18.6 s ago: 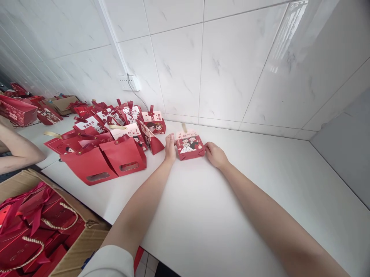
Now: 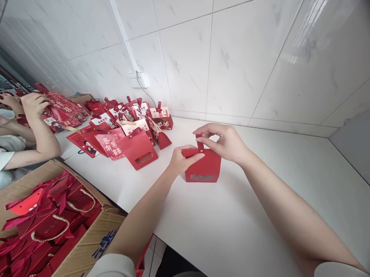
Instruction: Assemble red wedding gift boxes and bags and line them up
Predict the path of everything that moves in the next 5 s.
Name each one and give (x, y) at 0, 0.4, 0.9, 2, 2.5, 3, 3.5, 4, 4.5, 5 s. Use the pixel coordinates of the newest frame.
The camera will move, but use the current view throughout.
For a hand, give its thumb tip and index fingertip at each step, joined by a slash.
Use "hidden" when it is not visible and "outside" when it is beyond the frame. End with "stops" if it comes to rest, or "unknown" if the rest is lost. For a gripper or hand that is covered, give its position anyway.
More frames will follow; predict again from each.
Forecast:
plain red gift box with window and ribbon loop: (203, 165) (203, 164) (201, 163) (203, 164) (202, 164) (198, 161) (199, 161) (198, 161) (195, 157) (193, 158)
left hand: (204, 155)/(201, 154) (200, 152)/(198, 151) (198, 151)/(195, 147) (201, 152)/(197, 153) (200, 152)/(197, 151) (196, 149)/(192, 149) (197, 151)/(194, 148) (195, 149)/(193, 148) (192, 148)/(190, 145) (188, 144)/(187, 144)
right hand: (200, 138)/(195, 136) (205, 141)/(199, 137) (207, 146)/(203, 149) (210, 146)/(215, 152) (206, 149)/(206, 153) (203, 147)/(205, 150) (199, 142)/(203, 145) (200, 147)/(202, 150) (198, 145)/(199, 149) (197, 143)/(195, 146)

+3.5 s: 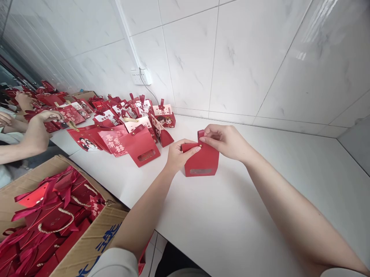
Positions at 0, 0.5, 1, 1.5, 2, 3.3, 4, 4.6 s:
plain red gift box with window and ribbon loop: (202, 159) (201, 159) (197, 155) (195, 156) (190, 149) (195, 159) stops
left hand: (200, 149)/(197, 146) (198, 146)/(196, 146) (195, 145)/(193, 143) (190, 141)/(189, 142) (179, 136)/(174, 132) (189, 141)/(189, 142) (192, 144)/(191, 142) (197, 148)/(194, 147)
right hand: (202, 140)/(206, 143) (203, 145)/(205, 148) (201, 143)/(202, 147) (200, 141)/(197, 143) (203, 131)/(205, 140) (198, 142)/(200, 144) (202, 141)/(199, 146) (196, 137)/(196, 142)

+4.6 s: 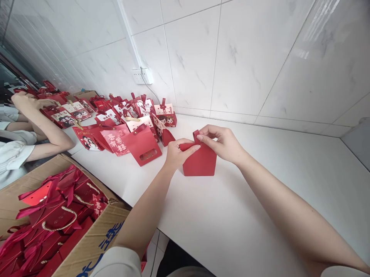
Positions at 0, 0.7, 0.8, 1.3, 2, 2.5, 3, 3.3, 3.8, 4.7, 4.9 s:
plain red gift box with window and ribbon loop: (199, 159) (201, 160) (201, 160) (199, 160) (199, 161) (200, 158) (208, 137) (207, 137) (194, 131) (162, 130) (162, 130)
left hand: (199, 147)/(197, 146) (199, 145)/(198, 144) (196, 143)/(197, 142) (193, 144)/(194, 144) (199, 147)/(197, 145) (200, 145)/(196, 139) (194, 141)/(191, 132) (203, 149)/(194, 134) (180, 136)/(179, 136) (173, 138)/(179, 137) (173, 137)/(182, 138)
right hand: (199, 136)/(199, 141) (204, 136)/(203, 137) (205, 139)/(204, 141) (206, 145)/(204, 146) (200, 138)/(194, 138) (204, 134)/(199, 135) (220, 120)/(219, 125) (214, 131)/(216, 132) (209, 133)/(207, 134) (212, 134)/(210, 135) (210, 137)/(208, 139)

